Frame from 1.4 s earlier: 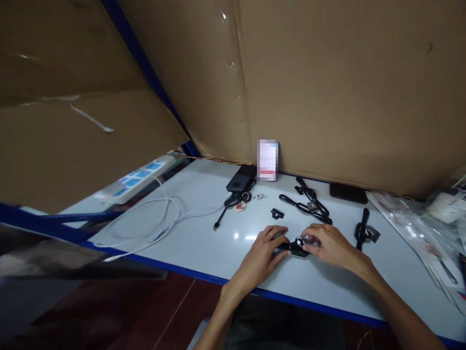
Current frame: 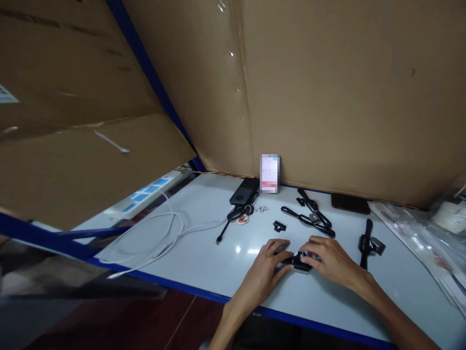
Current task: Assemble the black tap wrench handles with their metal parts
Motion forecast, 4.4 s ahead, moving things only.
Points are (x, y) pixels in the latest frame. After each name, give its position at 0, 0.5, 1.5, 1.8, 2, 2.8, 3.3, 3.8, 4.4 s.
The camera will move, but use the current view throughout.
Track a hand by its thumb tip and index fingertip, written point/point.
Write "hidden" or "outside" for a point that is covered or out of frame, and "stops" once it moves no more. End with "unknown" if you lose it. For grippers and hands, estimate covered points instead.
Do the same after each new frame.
right hand: (302, 257)/(298, 257) (307, 245)/(308, 257) (299, 253)/(302, 259) (303, 244)/(306, 257) (306, 256)/(292, 256) (313, 256)/(301, 264) (312, 252)/(294, 247) (313, 253)/(293, 246) (317, 252)/(304, 261)

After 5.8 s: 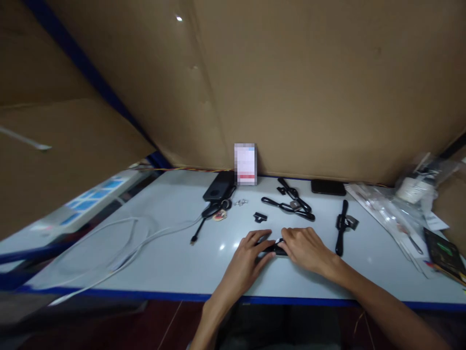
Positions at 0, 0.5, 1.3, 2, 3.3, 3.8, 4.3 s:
black two-handled wrench body: (280, 248) (288, 253) (339, 229) stops
black two-handled wrench body: (293, 194) (293, 194) (293, 194) (293, 194) (316, 239) (272, 225) (273, 224)
square slotted metal blade: (352, 223) (352, 223) (360, 220) (358, 278) (264, 252) (264, 252) (301, 292)
left hand: (274, 251)/(278, 244) (262, 244)/(265, 233) (265, 248)/(269, 243) (266, 244)/(272, 243) (252, 246)/(262, 232) (246, 249)/(262, 224) (264, 244)/(272, 227)
right hand: (281, 243)/(283, 240) (290, 249)/(290, 247) (359, 222)/(351, 216) (359, 304)/(350, 281) (341, 242)/(340, 252) (279, 254)/(271, 240) (314, 305)/(296, 298)

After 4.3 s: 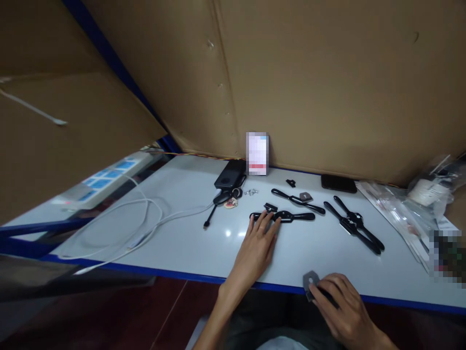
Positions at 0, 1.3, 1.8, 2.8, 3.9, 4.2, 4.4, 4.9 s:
black two-handled wrench body: (284, 217) (294, 234) (293, 235) (294, 235) (293, 235) (292, 236) (293, 236) (296, 237)
square slotted metal blade: (311, 284) (294, 221) (293, 229) stops
small silver screws: (251, 193) (251, 193) (251, 193) (251, 193) (295, 203) (307, 206) (306, 203) (294, 229)
left hand: (274, 235)/(283, 219) (280, 244)/(289, 232) (279, 243)/(289, 231) (279, 244)/(289, 227) (281, 245)/(289, 230) (280, 244)/(288, 230) (279, 244)/(287, 229) (291, 229)/(290, 239)
right hand: (323, 298)/(306, 290) (300, 223)/(297, 214) (300, 224)/(288, 224) (301, 220)/(294, 222) (280, 205)/(275, 206) (311, 205)/(305, 203) (307, 205)/(305, 202) (296, 229)/(293, 225)

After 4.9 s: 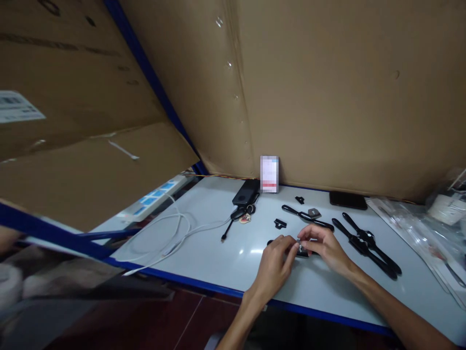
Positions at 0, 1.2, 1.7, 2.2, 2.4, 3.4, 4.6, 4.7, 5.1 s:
small black clamp plate: (280, 224) (280, 224) (280, 224) (279, 224) (284, 219) (302, 247) stops
small silver screws: (300, 244) (322, 230) (323, 240) hidden hidden hidden (320, 237) (322, 234) (315, 232)
left hand: (296, 243)/(297, 254) (286, 258)/(300, 240) (288, 258)/(297, 241) (288, 259)/(297, 243) (289, 258)/(296, 243) (288, 259)/(294, 244) (288, 258)/(296, 238) stops
right hand: (301, 244)/(299, 240) (330, 213)/(327, 218) (325, 236)/(321, 242) (281, 225)/(277, 217) (288, 222)/(281, 220) (303, 246)/(301, 247) (320, 231)/(326, 235) (317, 236)/(322, 237) (314, 234)/(309, 233)

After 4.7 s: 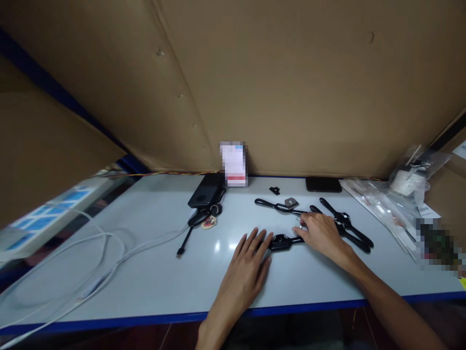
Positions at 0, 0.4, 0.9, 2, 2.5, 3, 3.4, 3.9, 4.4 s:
small silver screws: (301, 226) (294, 224) hidden (280, 238) (279, 238) (275, 241) (278, 239) stops
left hand: (268, 258)/(274, 234) (267, 256)/(275, 235) (257, 251)/(272, 239) (253, 256)/(275, 237) (249, 259)/(274, 239) (247, 259)/(271, 241) (249, 258)/(273, 240) stops
right hand: (296, 227)/(302, 227) (293, 226)/(287, 226) (280, 234)/(278, 238) (283, 234)/(276, 233) (278, 238)/(285, 245) (275, 236)/(282, 244) (279, 232)/(281, 238) (277, 231)/(281, 245) (260, 217)/(256, 224)

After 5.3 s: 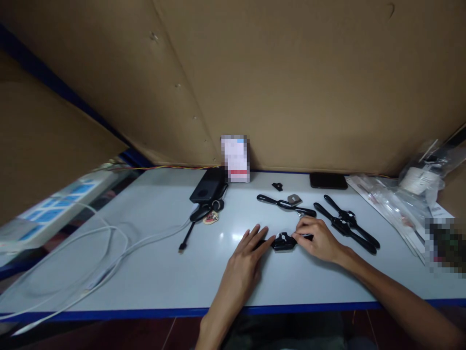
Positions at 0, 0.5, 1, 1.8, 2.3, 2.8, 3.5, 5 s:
right hand: (293, 234)/(294, 244) (293, 230)/(291, 241) (295, 231)/(294, 243) (295, 232)/(295, 244) (293, 231)/(282, 232) (291, 240)/(281, 243) (292, 237)/(278, 237) (300, 238)/(276, 236)

